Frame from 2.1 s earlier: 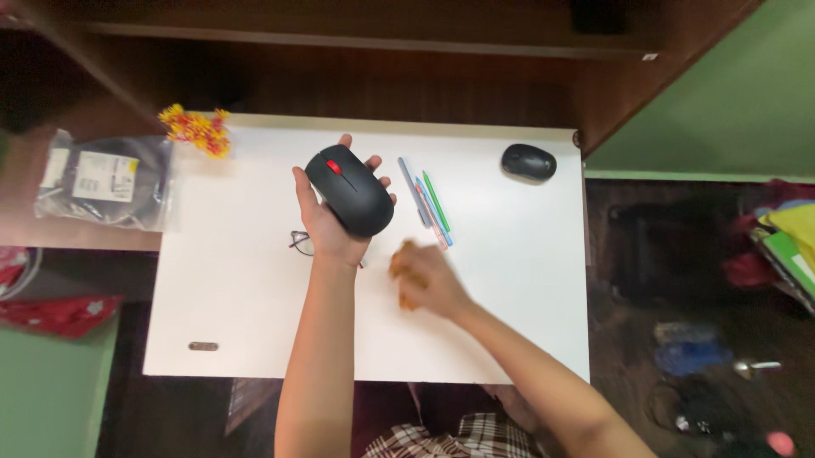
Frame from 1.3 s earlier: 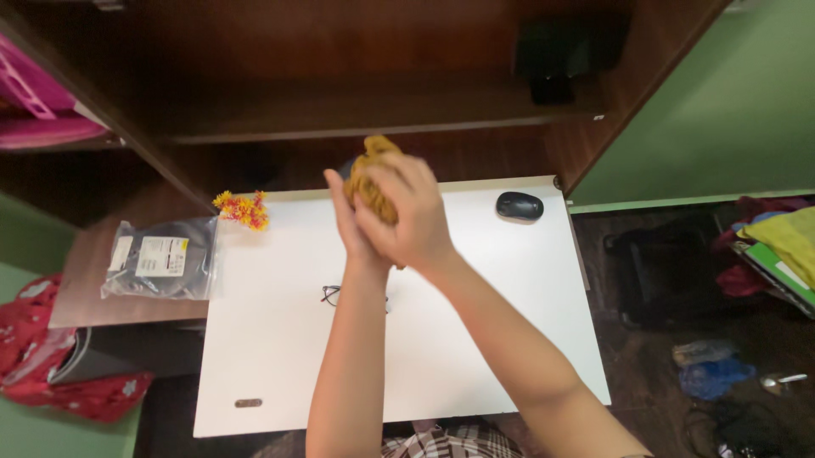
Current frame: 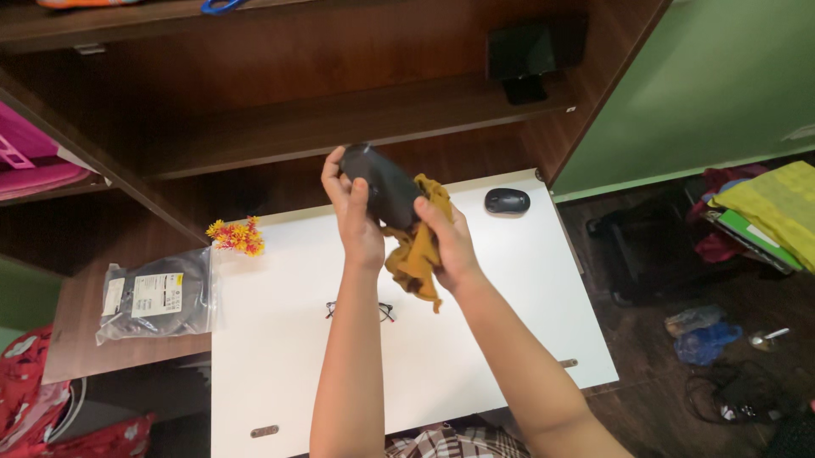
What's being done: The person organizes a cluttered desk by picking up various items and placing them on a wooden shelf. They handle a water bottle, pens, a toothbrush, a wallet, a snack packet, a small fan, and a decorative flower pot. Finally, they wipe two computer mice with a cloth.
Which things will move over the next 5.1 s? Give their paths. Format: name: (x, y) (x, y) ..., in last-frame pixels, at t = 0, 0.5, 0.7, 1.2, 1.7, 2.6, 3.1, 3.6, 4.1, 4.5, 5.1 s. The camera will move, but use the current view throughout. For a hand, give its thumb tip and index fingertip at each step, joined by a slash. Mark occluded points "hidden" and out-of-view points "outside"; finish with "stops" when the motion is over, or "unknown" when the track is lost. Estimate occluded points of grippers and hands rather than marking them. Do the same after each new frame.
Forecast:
black mouse with red scroll wheel: (379, 186) (371, 197) (369, 203) (365, 214) (495, 239) (501, 247) stops
all-black computer mouse: (507, 201) (507, 201) (507, 201) (507, 201) (507, 201) (516, 196) (534, 197) (514, 207) (442, 194) (435, 188) (424, 178)
mustard yellow cloth: (419, 244) (411, 202) (384, 193) (416, 256) (540, 263) (602, 266) (585, 241) (555, 247) (509, 188) (461, 217) (462, 227)
left hand: (358, 181)/(343, 152) (325, 186)/(353, 152) (342, 186)/(368, 156) (334, 198)/(342, 181) (512, 243)/(487, 225) (547, 199)/(513, 181) (555, 214)/(541, 180) (527, 191)/(517, 162) (412, 174)/(445, 152) (412, 177)/(445, 165) (382, 172)/(420, 143)
right hand: (419, 203)/(410, 194) (386, 207)/(412, 171) (350, 196)/(373, 162) (408, 265)/(411, 240) (530, 247)/(538, 239) (600, 249)/(604, 244) (593, 220)/(592, 217) (547, 217)/(536, 195) (501, 194)/(509, 168) (436, 156)/(431, 136) (450, 236)/(442, 221)

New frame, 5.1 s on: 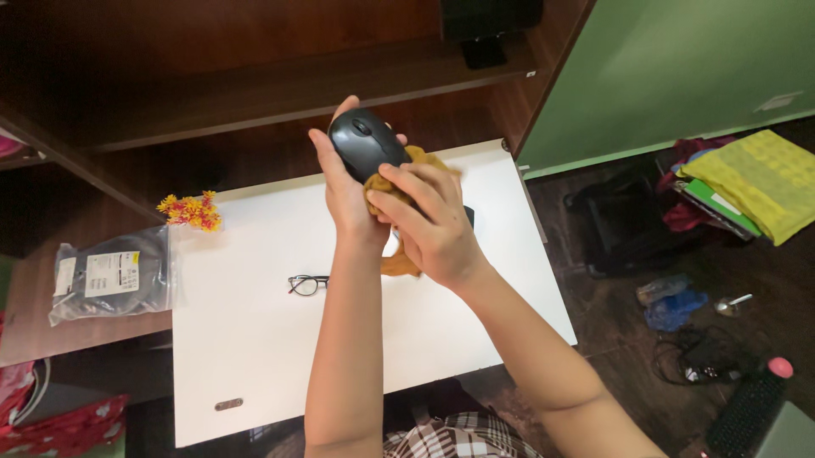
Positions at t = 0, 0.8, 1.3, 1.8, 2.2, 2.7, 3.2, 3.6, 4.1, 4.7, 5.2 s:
all-black computer mouse: (368, 146) (376, 162) (348, 178) (373, 184) (374, 172) (388, 179) (370, 167) (372, 168) (342, 165) (366, 169) (399, 194)
mustard yellow cloth: (397, 197) (406, 225) (414, 218) (445, 252) (415, 202) (450, 168) (365, 176) (378, 191) (393, 209) (418, 196) (475, 246)
left hand: (310, 138)/(356, 106) (325, 147)/(372, 115) (290, 168)/(331, 134) (333, 159)/(369, 131) (328, 155)/(358, 140) (367, 155)/(377, 146) (324, 154)/(356, 128) (326, 152)/(361, 127) (281, 162)/(312, 126) (315, 163)/(344, 146) (402, 175)/(377, 164)
right hand: (387, 207)/(373, 190) (400, 188)/(385, 169) (399, 189)/(398, 169) (376, 172)/(365, 152) (413, 184)/(411, 161) (471, 120)/(477, 112) (372, 187)/(355, 156) (395, 189)/(366, 168) (414, 220)/(388, 195) (409, 181)/(408, 159) (471, 223)/(473, 212)

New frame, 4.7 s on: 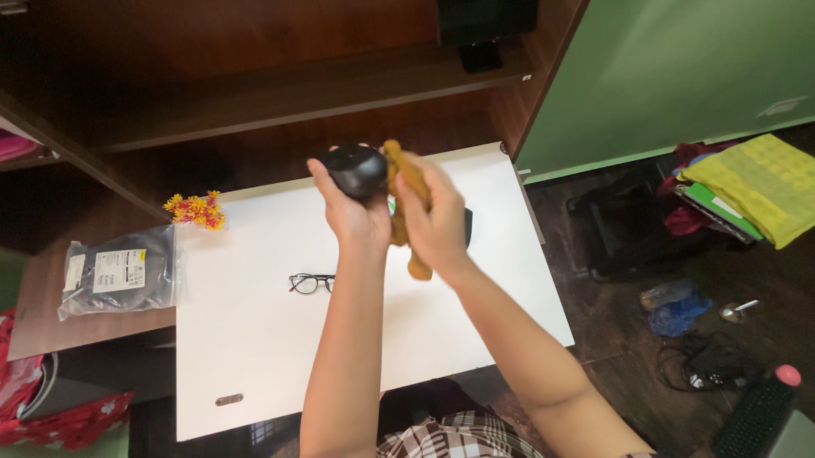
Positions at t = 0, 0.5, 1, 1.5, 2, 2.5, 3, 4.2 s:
all-black computer mouse: (355, 170) (392, 195) (482, 193) (495, 176) (515, 179) stops
mustard yellow cloth: (406, 197) (469, 249) (487, 247) (509, 233) (524, 220) (540, 211) stops
left hand: (306, 164)/(336, 148) (396, 177)/(371, 166) (492, 208)/(475, 182) (503, 187)/(480, 170) (501, 213)/(488, 184) (557, 263)/(557, 220) (633, 317)/(646, 268) (793, 301)/outside
right hand: (397, 183)/(396, 161) (465, 226)/(468, 214) (469, 276)/(485, 241) (498, 258)/(508, 235) (510, 243)/(535, 206) (571, 256)/(604, 222) (649, 317)/(704, 287) outside

